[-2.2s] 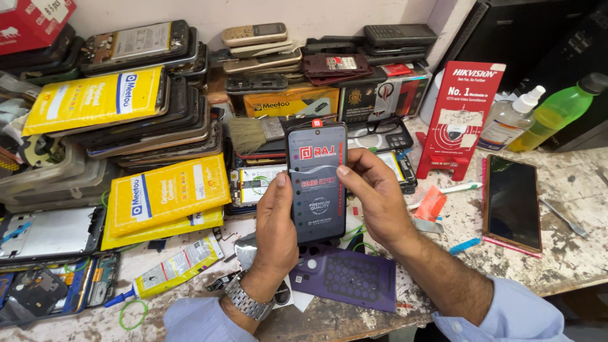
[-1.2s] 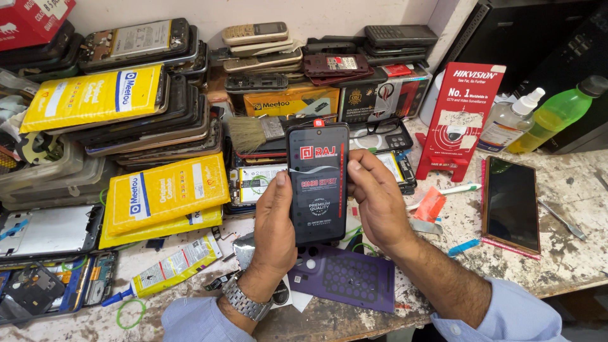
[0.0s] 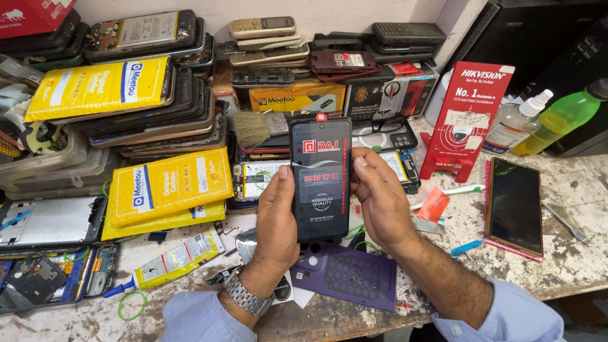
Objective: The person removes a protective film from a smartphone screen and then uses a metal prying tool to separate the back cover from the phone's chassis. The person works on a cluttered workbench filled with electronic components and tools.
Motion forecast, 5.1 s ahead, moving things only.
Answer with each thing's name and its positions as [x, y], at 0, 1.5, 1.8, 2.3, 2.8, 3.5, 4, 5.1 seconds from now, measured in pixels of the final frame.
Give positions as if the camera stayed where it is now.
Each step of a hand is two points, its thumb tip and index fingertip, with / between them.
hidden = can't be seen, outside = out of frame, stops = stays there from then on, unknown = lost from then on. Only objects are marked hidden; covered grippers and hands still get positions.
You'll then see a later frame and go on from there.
purple-framed smartphone without back cover: [320, 180] [288, 163] [290, 164] [290, 165] [285, 161] [270, 183] [282, 186] [226, 273]
left hand: [281, 169]/[314, 167] [247, 163]/[276, 153] [248, 165]/[277, 154] [248, 166]/[279, 154] [239, 159]/[268, 143] [259, 169]/[302, 156] [237, 163]/[297, 143] [174, 270]/[244, 220]
right hand: [364, 160]/[340, 160] [304, 223]/[308, 167] [295, 229]/[309, 161] [295, 230]/[309, 160] [308, 227]/[304, 159] [299, 249]/[293, 204] [398, 208]/[396, 197] [427, 237]/[428, 227]

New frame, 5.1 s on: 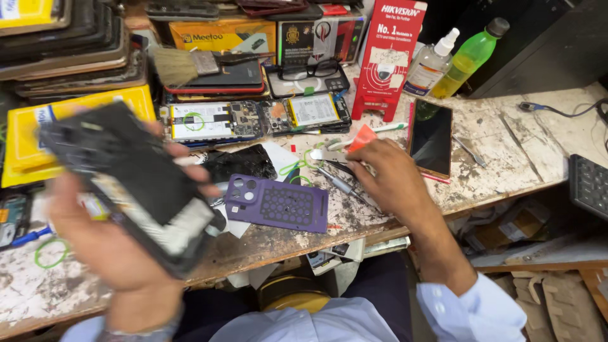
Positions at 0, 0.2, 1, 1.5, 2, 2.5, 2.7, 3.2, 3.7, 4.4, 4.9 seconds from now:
purple-framed smartphone without back cover: [131, 185] [219, 210] [265, 216] [263, 237] [264, 248] [265, 246] [260, 240] [254, 243] [267, 250] [267, 232] [266, 228]
flat metal prying tool: [329, 155] [315, 156] [325, 159] [349, 213] hidden hidden hidden hidden hidden [372, 152] [372, 152]
left hand: [62, 177]/[149, 133] [160, 179]/[229, 154] [219, 179]/[284, 170] [259, 229]/[266, 208] [249, 227]/[259, 214] [258, 229]/[258, 207] [259, 227]/[256, 209] [257, 227]/[252, 205] [268, 227]/[278, 218] [274, 209]/[272, 196] [283, 208]/[279, 197]
right hand: [352, 166]/[354, 158] [329, 160]/[334, 150] [335, 168]/[334, 164] [309, 208]/[307, 201] [286, 219]/[282, 210] [286, 217]/[286, 207] [287, 219]/[289, 207] [283, 220]/[285, 214] [292, 210]/[289, 211] [308, 192]/[308, 179] [301, 201]/[306, 196]

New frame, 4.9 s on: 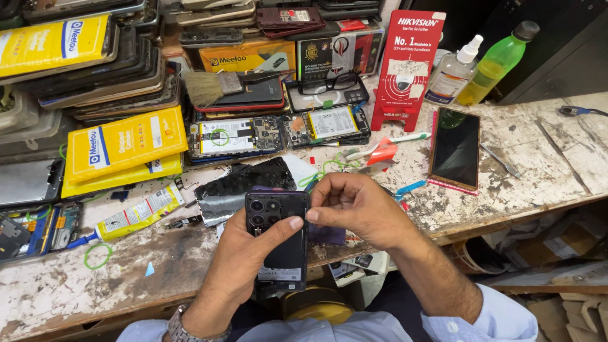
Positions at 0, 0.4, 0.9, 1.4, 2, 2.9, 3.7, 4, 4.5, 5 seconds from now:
purple-framed smartphone without back cover: [278, 240] [276, 241] [278, 239] [279, 236] [281, 237] [280, 237] [277, 233] [275, 224] [270, 223] [250, 230]
small SIM tray with red and white card: hidden hidden hidden hidden hidden hidden hidden hidden [306, 181] [302, 196]
left hand: [294, 222]/[292, 211] [289, 218]/[288, 204] [291, 217]/[288, 202] [291, 216]/[284, 195] [288, 214]/[283, 196] [290, 216]/[282, 197] [285, 211]/[275, 192] [285, 206]/[277, 187] [281, 202]/[268, 176] [249, 206]/[242, 187]
right hand: [311, 215]/[316, 211] [310, 211]/[315, 201] [309, 204]/[319, 192] [308, 196]/[317, 192] [305, 193]/[315, 184] [307, 198]/[312, 188] [305, 189]/[299, 188] [306, 185]/[302, 184] [313, 179]/[311, 179] [306, 222]/[300, 208]

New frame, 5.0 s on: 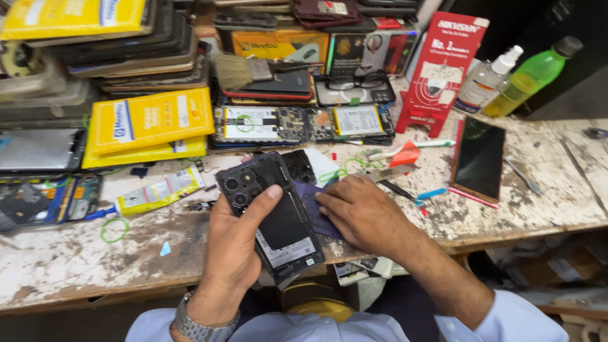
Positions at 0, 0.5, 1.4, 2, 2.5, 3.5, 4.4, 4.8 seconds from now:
purple-framed smartphone without back cover: [272, 217] [288, 223] [270, 187] [265, 188] [266, 187] [307, 197] [311, 195] [244, 238]
small SIM tray with red and white card: [323, 188] [318, 202] stops
left hand: [273, 192]/[266, 172] [310, 238]/[329, 231] [291, 190]/[267, 162] [298, 196]/[258, 164] [300, 195]/[261, 167] [337, 225]/[292, 172] [335, 227]/[293, 168] [200, 246]/[299, 200]
right hand: [325, 214]/[320, 199] [358, 228]/[328, 228] [324, 238]/[313, 216] [324, 230]/[323, 212] [322, 226]/[332, 212] [350, 173]/[344, 159] [356, 173]/[372, 159] [354, 201]/[361, 172]

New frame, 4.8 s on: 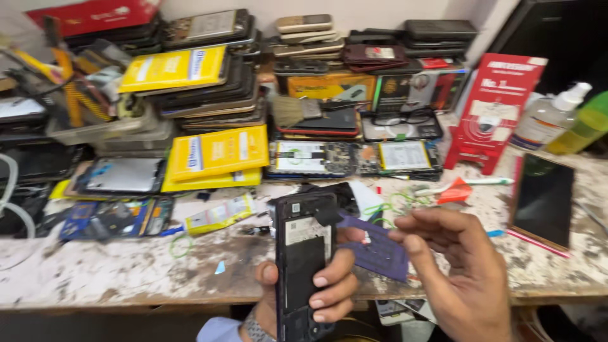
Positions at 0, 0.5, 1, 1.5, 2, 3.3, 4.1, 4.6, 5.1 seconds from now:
purple-framed smartphone without back cover: [306, 266] [298, 262] [329, 271] [337, 278] [348, 283] stops
silver precision screwdriver: hidden hidden [443, 237] [472, 222] [403, 241] [395, 238] [397, 238] [406, 235] [398, 235]
left hand: [269, 269]/[357, 235] [254, 274]/[349, 237] [300, 265]/[357, 229] [307, 268]/[372, 238] [321, 271]/[376, 285] [325, 272]/[376, 293] [331, 274]/[375, 297] stops
right hand: [411, 241]/[419, 213] [414, 242]/[415, 222] [440, 246]/[456, 236] [457, 232]/[497, 181] [397, 254]/[427, 239] [392, 255]/[410, 244] [392, 262]/[405, 228] [393, 251]/[415, 204] [409, 236]/[406, 219]

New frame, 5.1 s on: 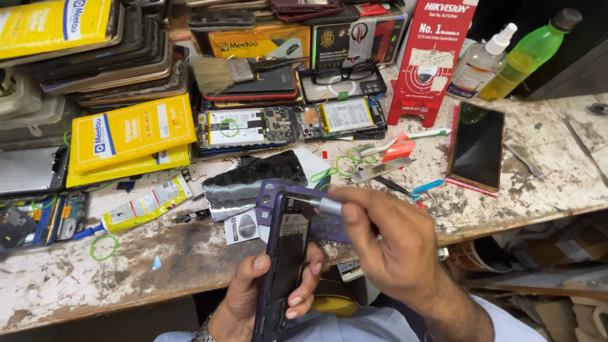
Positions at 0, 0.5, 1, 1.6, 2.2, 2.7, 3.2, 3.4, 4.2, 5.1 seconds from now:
purple-framed smartphone without back cover: [283, 265] [285, 266] [285, 267] [286, 264] [306, 256] [308, 259] [301, 253] [299, 258] [299, 214] [318, 220]
silver precision screwdriver: [330, 205] [313, 208] [331, 210] [355, 207] [352, 228] [354, 226] [392, 203] [382, 206] [383, 207] hidden
left hand: [262, 255]/[314, 268] [271, 254]/[315, 239] [271, 253]/[318, 263] [270, 249]/[317, 230] [298, 240]/[333, 218] [300, 246]/[335, 218] [291, 236]/[330, 216] [293, 246]/[327, 214] [328, 223]/[288, 185] [345, 254]/[283, 188]
right hand: [340, 205]/[336, 188] [340, 217]/[334, 200] [336, 219]/[349, 201] [363, 223]/[363, 211] [359, 242]/[356, 228] [361, 239]/[360, 226] [385, 207]/[392, 195] [380, 210]/[386, 202] [341, 249]/[350, 231] [368, 210]/[366, 196]

